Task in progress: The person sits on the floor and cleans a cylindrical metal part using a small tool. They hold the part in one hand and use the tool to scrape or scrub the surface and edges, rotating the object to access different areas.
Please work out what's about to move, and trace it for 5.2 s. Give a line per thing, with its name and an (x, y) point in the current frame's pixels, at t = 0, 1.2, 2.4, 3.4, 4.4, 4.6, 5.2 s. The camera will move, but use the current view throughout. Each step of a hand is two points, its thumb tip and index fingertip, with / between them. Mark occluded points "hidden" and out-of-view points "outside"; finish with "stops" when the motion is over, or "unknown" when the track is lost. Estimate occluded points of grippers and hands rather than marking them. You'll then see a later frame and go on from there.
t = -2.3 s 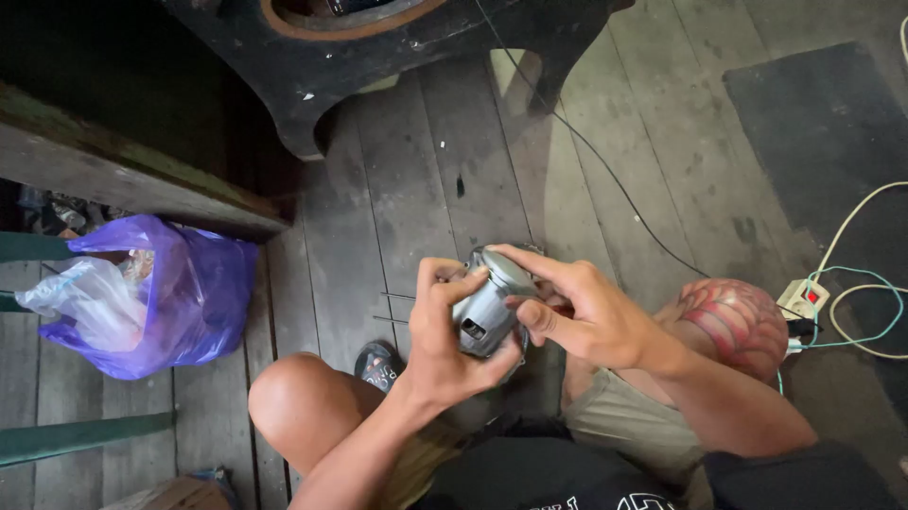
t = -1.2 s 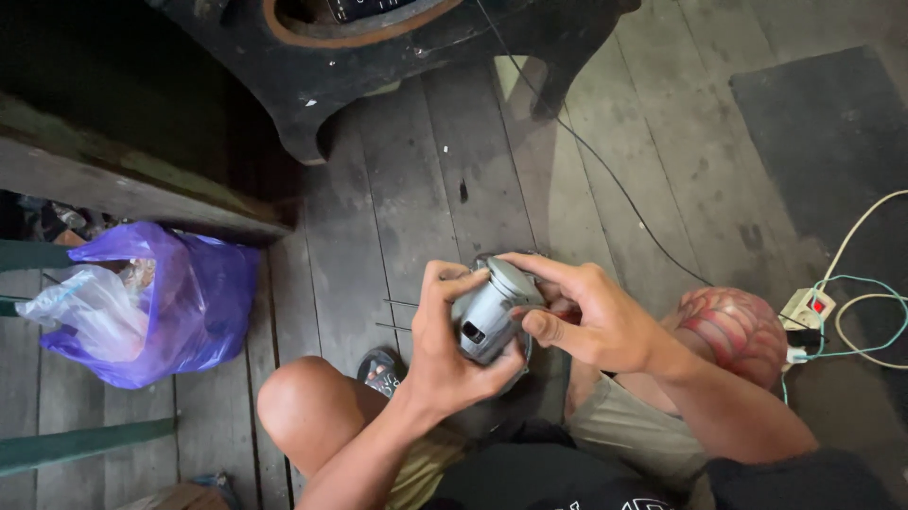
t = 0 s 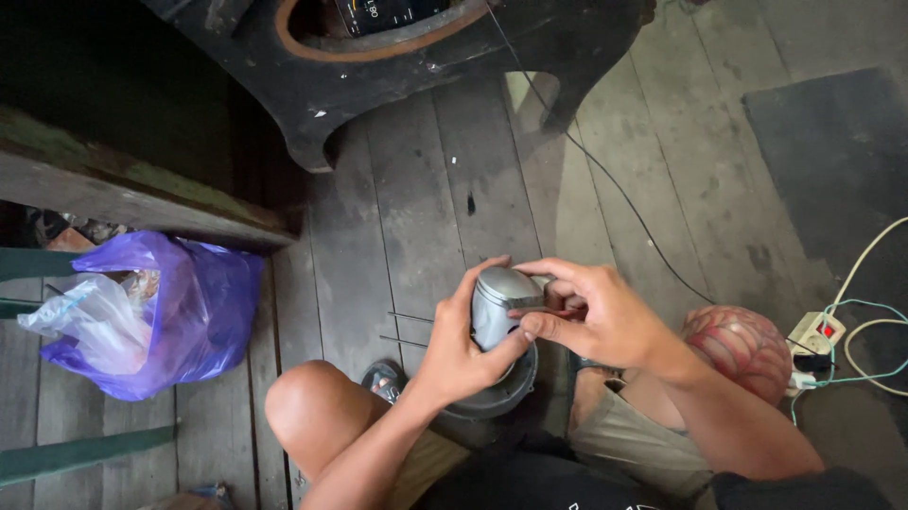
silver metal piston: (501, 306) (484, 271) (500, 408) (491, 438) (483, 355) (483, 332) (479, 302)
small dark abrasive strip: (525, 309) (504, 271) (511, 405) (516, 429) (508, 352) (505, 330) (491, 295)
left hand: (532, 336)/(511, 263) (511, 291)/(491, 235) (512, 430)/(507, 370) (483, 426)/(495, 394) (466, 325)/(479, 334) (467, 302)/(481, 311) (464, 272)/(481, 283)
right hand: (520, 323)/(508, 270) (500, 277)/(496, 241) (513, 416)/(505, 377) (523, 442)/(540, 441) (522, 353)/(540, 375) (514, 337)/(530, 354) (501, 300)/(512, 317)

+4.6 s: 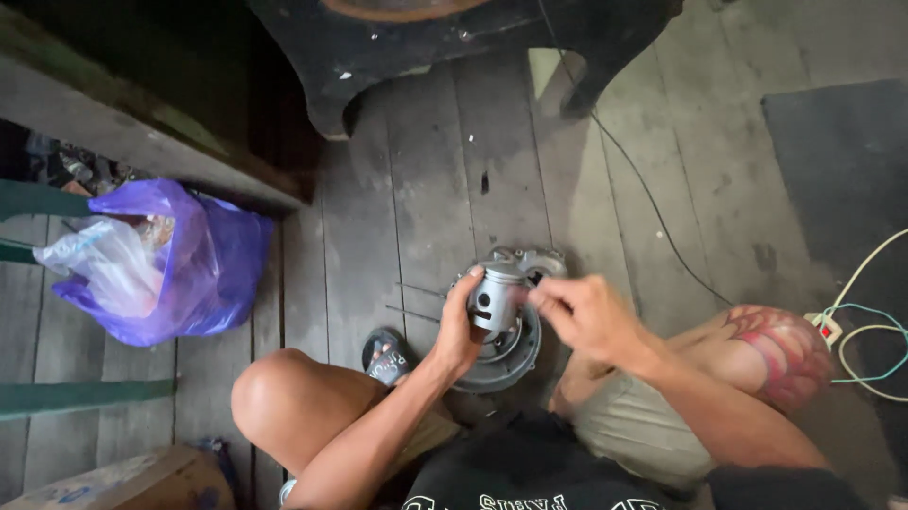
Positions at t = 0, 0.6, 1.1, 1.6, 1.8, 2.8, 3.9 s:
silver metal piston: (498, 297) (495, 270) (495, 259) (494, 255) (501, 271) (504, 292) (501, 293)
small dark abrasive strip: (524, 293) (510, 260) (499, 253) (516, 244) (510, 265) (512, 285) (509, 277)
left hand: (486, 265)/(497, 278) (483, 238)/(497, 252) (483, 229)/(488, 231) (529, 270)/(507, 248) (517, 298)/(492, 242) (516, 323)/(493, 259) (521, 322)/(495, 276)
right hand: (532, 300)/(546, 318) (520, 264)/(529, 283) (503, 255)/(524, 281) (526, 246)/(542, 272) (523, 271)/(534, 277) (525, 290)/(525, 278) (519, 282)/(523, 293)

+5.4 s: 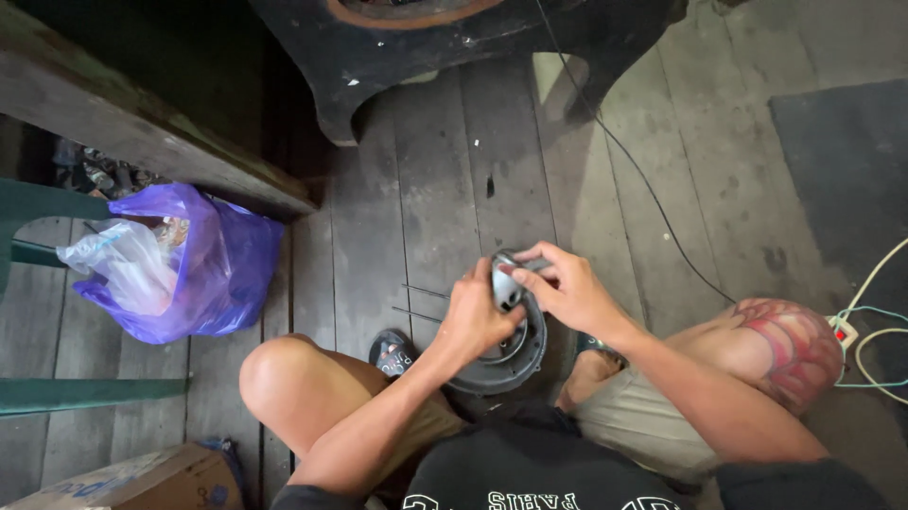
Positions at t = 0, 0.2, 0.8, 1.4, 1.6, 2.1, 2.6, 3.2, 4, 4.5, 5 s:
silver metal piston: (506, 283) (496, 271) (499, 272) (500, 275) (500, 276) (500, 277) (502, 274) (495, 264) (498, 266) (504, 271) (501, 282)
small dark abrasive strip: (509, 269) (523, 262) (521, 272) (511, 287) (508, 290) (521, 274) (522, 264) (517, 266) (514, 262) (521, 257) (516, 274)
left hand: (525, 309)/(497, 272) (525, 298)/(501, 258) (529, 298)/(510, 272) (526, 307)/(512, 271) (523, 306)/(510, 271) (526, 308)/(512, 271) (529, 302)/(508, 264) (524, 277)/(502, 245) (511, 280)/(481, 233) (509, 263)/(503, 245) (498, 294)/(503, 264)
right hand: (518, 273)/(516, 262) (530, 268)/(523, 252) (529, 277)/(540, 278) (519, 289)/(533, 292) (517, 293)/(532, 297) (528, 280)/(539, 287) (529, 269)/(543, 282) (527, 271)/(533, 283) (525, 266)/(541, 282) (531, 264)/(543, 261) (528, 277)/(516, 253)

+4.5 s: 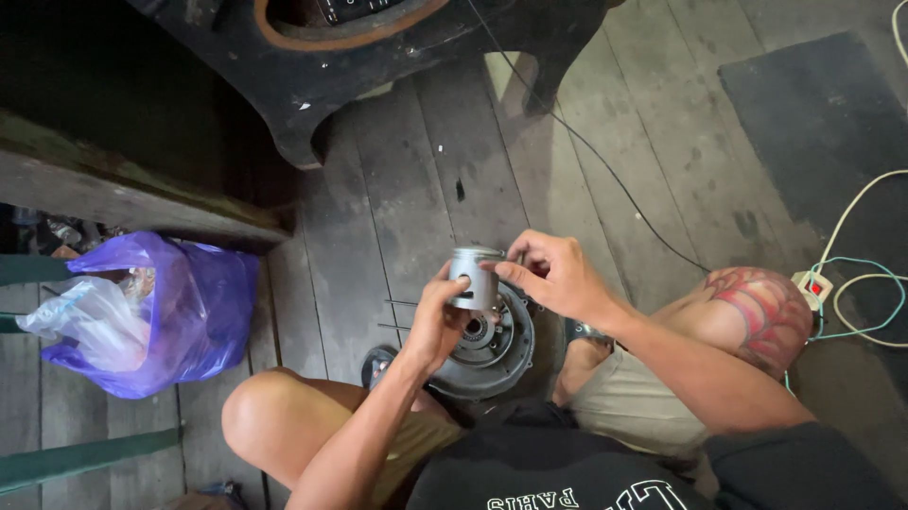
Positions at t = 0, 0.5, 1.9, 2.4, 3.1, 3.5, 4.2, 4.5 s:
silver metal piston: (474, 279) (474, 290) (471, 289) (473, 290) (474, 290) (474, 289) (484, 296) (486, 297)
small dark abrasive strip: (488, 264) (485, 281) (492, 284) (480, 308) (475, 309) (492, 276) (506, 289) (496, 306)
left hand: (477, 272)/(471, 252) (471, 303)/(474, 271) (465, 301)/(479, 252) (460, 255)/(477, 254) (456, 258)/(461, 271) (456, 258)/(471, 267) (515, 324)/(486, 262) (502, 329)/(482, 271)
right hand: (498, 269)/(511, 264) (496, 283)/(482, 261) (496, 289)/(485, 259) (486, 309)/(508, 307) (487, 309)/(505, 316) (499, 275)/(523, 289) (519, 281)/(551, 308) (505, 305)/(536, 323)

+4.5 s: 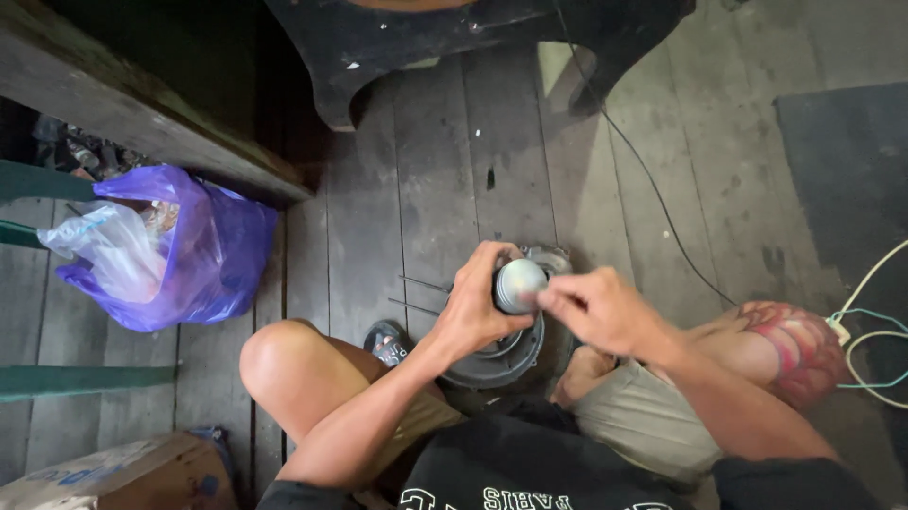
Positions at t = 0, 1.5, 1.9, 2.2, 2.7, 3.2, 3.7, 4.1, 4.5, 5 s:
small dark abrasive strip: (529, 296) (532, 268) (521, 289) (530, 271) (523, 286) (523, 282) (522, 285) (530, 270) (517, 289) (515, 296)
left hand: (529, 321)/(519, 260) (523, 311)/(519, 258) (525, 317)/(518, 256) (524, 312)/(518, 254) (526, 308)/(516, 247) (526, 313)/(508, 252) (525, 313)/(512, 259) (525, 308)/(513, 253) stops
right hand: (539, 297)/(567, 320) (547, 258)/(565, 307) (540, 273)/(571, 316) (545, 272)/(580, 315) (535, 281)/(564, 318) (534, 281)/(570, 315) (533, 282)/(575, 328) (541, 266)/(585, 314) (526, 288)/(565, 320) (522, 287)/(563, 332)

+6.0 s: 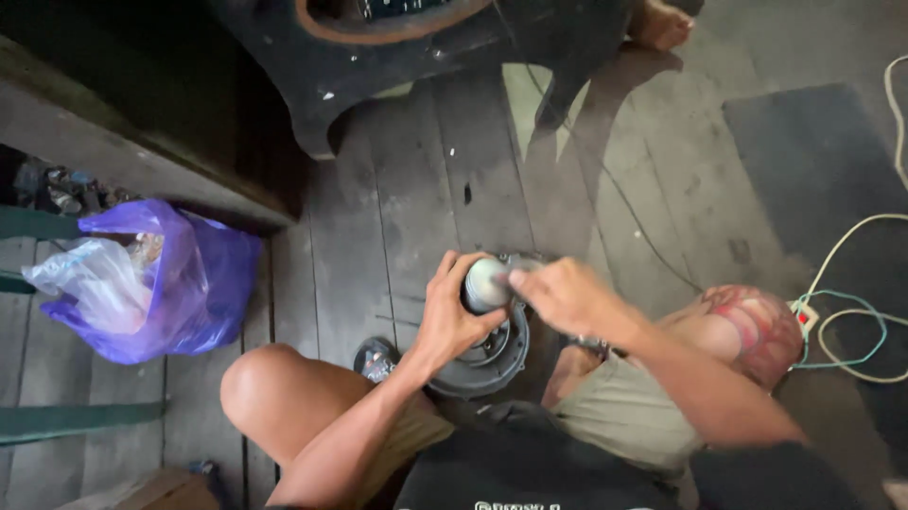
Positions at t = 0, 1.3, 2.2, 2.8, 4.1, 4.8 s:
small dark abrasive strip: (504, 278) (502, 267) (494, 285) (492, 288) (502, 293) (483, 288)
right hand: (514, 275)/(549, 309) (509, 267)/(538, 293) (500, 276)/(535, 316) (499, 286)/(524, 313) (507, 289)/(544, 317) (491, 283)/(517, 301)

